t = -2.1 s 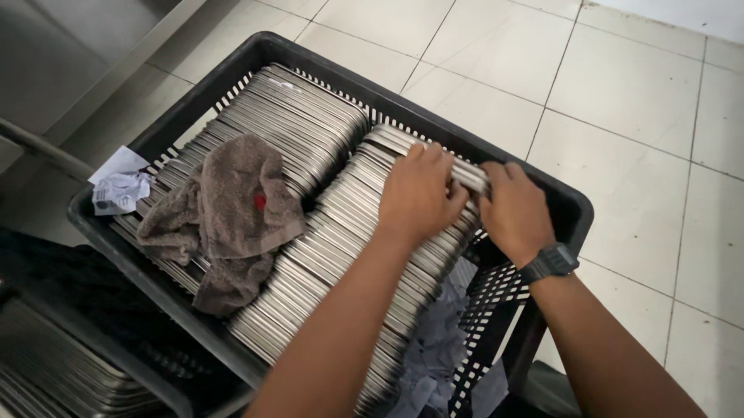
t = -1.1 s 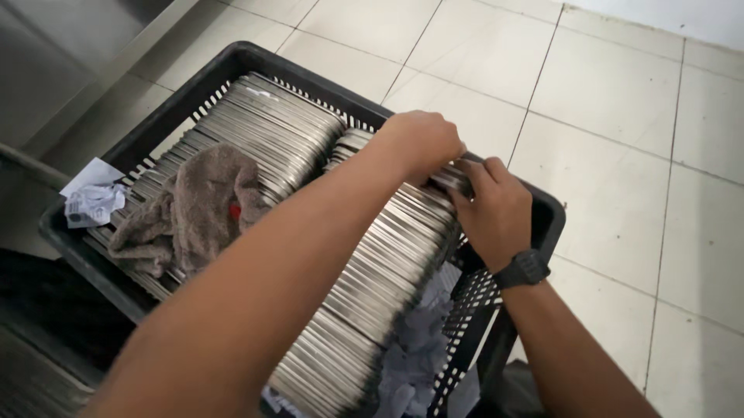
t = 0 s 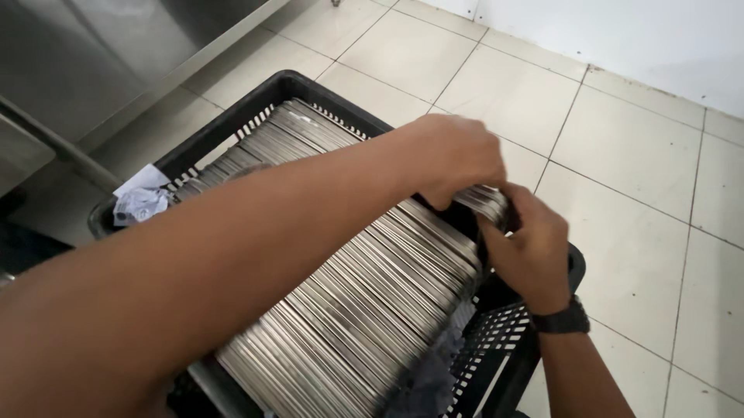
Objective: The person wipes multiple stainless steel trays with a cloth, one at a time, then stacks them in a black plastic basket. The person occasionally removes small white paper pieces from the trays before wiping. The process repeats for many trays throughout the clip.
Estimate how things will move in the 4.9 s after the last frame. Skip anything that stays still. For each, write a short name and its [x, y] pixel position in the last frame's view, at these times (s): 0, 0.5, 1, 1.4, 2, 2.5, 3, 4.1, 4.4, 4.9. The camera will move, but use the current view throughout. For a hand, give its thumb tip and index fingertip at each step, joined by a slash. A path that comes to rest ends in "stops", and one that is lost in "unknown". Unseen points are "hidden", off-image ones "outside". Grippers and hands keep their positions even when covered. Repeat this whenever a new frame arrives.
brown cloth: [249, 220] [249, 220] [249, 220] [249, 220] [249, 220] [249, 220] [249, 220] [373, 346] [348, 252] [294, 274]
small bunch of steel trays: [465, 195] [491, 175] [445, 170] [392, 165] [426, 139] [366, 151] [341, 159] [290, 167] [249, 172] [249, 172]
left hand: [442, 198]/[478, 193] [463, 168]/[507, 164] [408, 147]/[477, 127] [355, 151]/[426, 109] [326, 153]/[326, 154] [310, 187]/[338, 210] [284, 181]/[308, 209] [376, 350]/[384, 289] [333, 282]/[343, 238] [445, 275]/[437, 231]
right hand: [482, 217]/[494, 186] [514, 193]/[535, 157] [478, 173]/[504, 126] [422, 175]/[418, 116] [549, 50]/[563, 42] [434, 145]/[440, 122] [422, 172]/[428, 149] [318, 173]/[339, 163] [387, 192]/[398, 161] [449, 243]/[450, 208]

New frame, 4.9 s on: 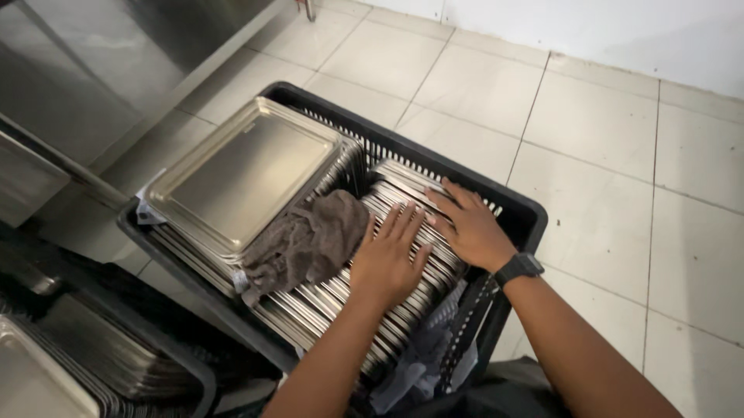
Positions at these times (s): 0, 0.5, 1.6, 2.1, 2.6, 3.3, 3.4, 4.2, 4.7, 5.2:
brown cloth: [307, 244] [307, 244] [307, 244] [307, 244] [307, 244] [307, 244] [307, 244] [357, 270] [355, 301] [361, 304]
thick bunch of steel trays: [416, 186] [416, 186] [404, 203] [445, 211] [343, 124] [82, 192] [87, 230] stops
left hand: [429, 246]/[419, 210] [418, 264]/[405, 224] [422, 270]/[407, 230] [418, 268]/[407, 231] [311, 165]/[357, 168] [156, 191]/[176, 199] [144, 182]/[129, 173] [218, 182]/[211, 184] [238, 193]/[235, 180] [255, 177]/[239, 156]
right hand: [431, 221]/[429, 190] [435, 214]/[432, 186] [434, 227]/[413, 177] [470, 178]/[459, 113] [496, 44]/outside [360, 89]/[358, 92] [360, 104]/[370, 97] [360, 238]/[362, 225] [351, 280]/[351, 264] [353, 282]/[351, 266]

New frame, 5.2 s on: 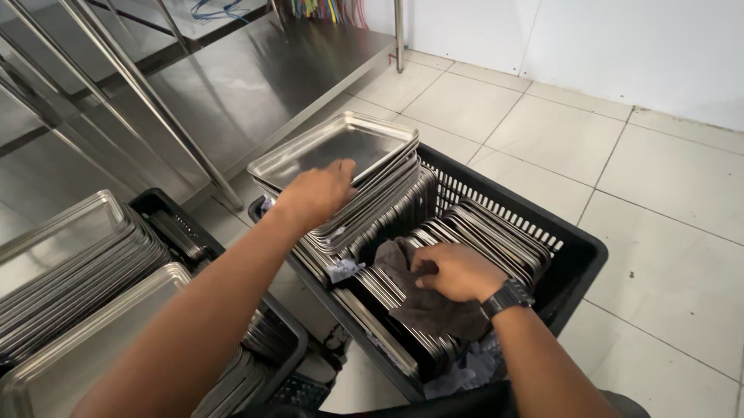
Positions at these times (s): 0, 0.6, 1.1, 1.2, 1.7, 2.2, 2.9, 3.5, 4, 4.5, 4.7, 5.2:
brown cloth: [425, 297] [429, 296] [497, 220] [522, 222] [343, 240] [417, 228] [435, 209] [392, 315] [511, 214] [540, 238] [481, 201] [384, 262]
few nested steel trays: [335, 151] [340, 140] [379, 154] [386, 209] [409, 230] [406, 243] [409, 252] [405, 224] [446, 254] [439, 263] [421, 266] [420, 273]
left hand: [353, 189]/[344, 173] [326, 181]/[363, 164] [301, 150]/[318, 169] [329, 202]/[345, 214] [342, 248]/[357, 246] [362, 239]/[376, 249] [358, 241]/[377, 251] [356, 219]/[379, 225] [486, 318]/[478, 313] [373, 234]/[374, 246] [359, 240]/[376, 255] [366, 246]/[371, 265]
right hand: [418, 283]/[417, 271] [422, 281]/[419, 266] [539, 187]/[540, 183] [562, 179]/[561, 173] [360, 267]/[362, 228] [424, 223]/[428, 209] [440, 216]/[449, 201] [422, 338]/[413, 319] [482, 223]/[504, 206] [529, 196]/[561, 202] [492, 197]/[504, 181] [399, 271]/[412, 254]

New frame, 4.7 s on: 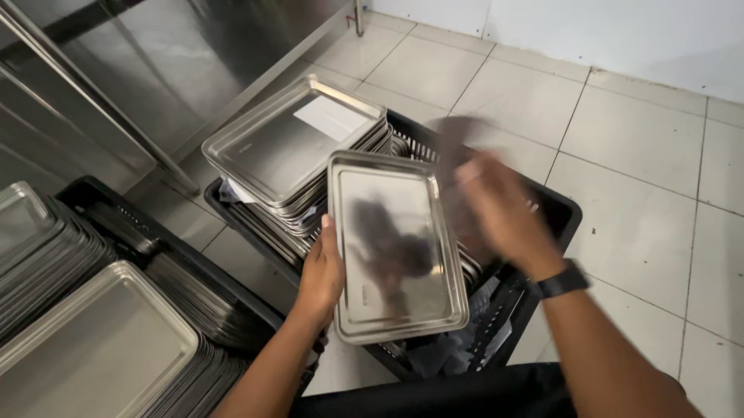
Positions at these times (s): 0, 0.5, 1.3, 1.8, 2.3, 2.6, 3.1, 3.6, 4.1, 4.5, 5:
brown cloth: [460, 174] [362, 245] [448, 192] [475, 212] [397, 238] [432, 247] [338, 206] [452, 230] [222, 316] [248, 326] [428, 256]
few nested steel trays: [395, 246] [396, 253] [392, 244] [398, 240] [409, 235] [398, 268] [408, 274] [333, 245] [80, 365] [61, 363] [61, 363]
left hand: [327, 224]/[346, 238] [335, 230]/[342, 249] [334, 223]/[338, 234] [314, 219]/[324, 245] [296, 221]/[332, 236] [305, 235]/[303, 249] [311, 246]/[327, 250] [213, 226]/[245, 241] outside outside [268, 241]/[257, 224]
right hand: [467, 170]/[477, 152] [373, 254]/[385, 235] [477, 169]/[484, 167] [484, 180]/[465, 198] [414, 296]/[419, 244] [419, 227]/[420, 208] [362, 236]/[370, 211] [443, 189]/[448, 190] [181, 313]/[200, 254] [211, 331]/[228, 275] [396, 246]/[415, 216]

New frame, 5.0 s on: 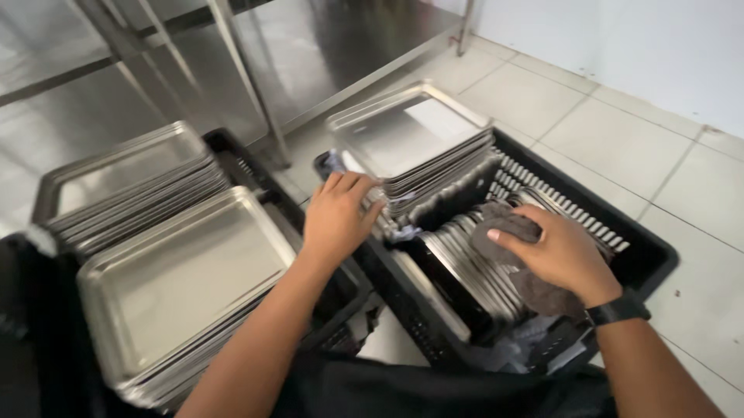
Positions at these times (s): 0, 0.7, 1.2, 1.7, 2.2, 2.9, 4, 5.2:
brown cloth: [521, 255] [518, 234] [521, 231] [522, 231] [562, 219] [639, 265] [647, 263] [678, 270]
few nested steel trays: [409, 130] [411, 128] [417, 127] [417, 126] [478, 53] [531, 238] [535, 239] [624, 144]
white paper slip: [439, 118] [439, 118] [458, 111] [451, 109] [495, 153] [574, 229] [607, 242] [520, 292]
left hand: [379, 206]/[374, 189] [459, 149]/[451, 145] [454, 130]/[451, 117] [446, 147]/[465, 145] [471, 69]/[503, 47] [545, 233]/[543, 199] [575, 214]/[576, 204] [498, 308]/[491, 287]
right hand: [493, 237]/[513, 217] [496, 234]/[512, 214] [500, 231]/[514, 211] [504, 231]/[514, 215] [582, 178]/[581, 174] [619, 247]/[606, 209] [618, 241]/[608, 207] [718, 195]/outside

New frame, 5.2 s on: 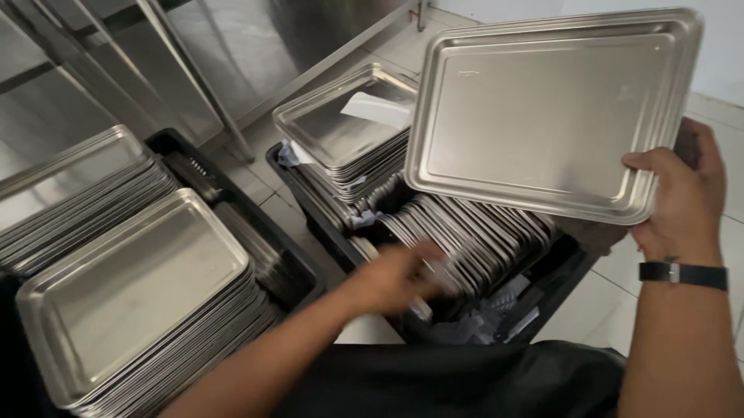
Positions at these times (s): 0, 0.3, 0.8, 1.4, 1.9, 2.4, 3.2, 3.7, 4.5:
brown cloth: [599, 236] [598, 249] [534, 162] [438, 195] [378, 301] [511, 242] [427, 205] [377, 214] [472, 215]
few nested steel trays: [546, 116] [511, 145] [392, 246] [392, 262] [417, 260] [433, 255] [417, 247] [425, 226] [415, 234]
white paper slip: [448, 273] [483, 327] stops
left hand: [438, 288]/[434, 268] [371, 245]/[368, 246] [320, 198]/[324, 204] [328, 220]/[320, 231] [341, 211]/[328, 214] [399, 337]/[397, 304] [352, 214]/[363, 223] [348, 223]/[368, 232] [356, 216]/[367, 228]
right hand: [630, 161]/[653, 120] [611, 177]/[620, 136] [509, 165]/[521, 154] [428, 217]/[440, 204] [365, 329]/[365, 316] [506, 203]/[500, 211] [433, 239]/[437, 216] [365, 234]/[372, 191] [449, 223]/[482, 206]

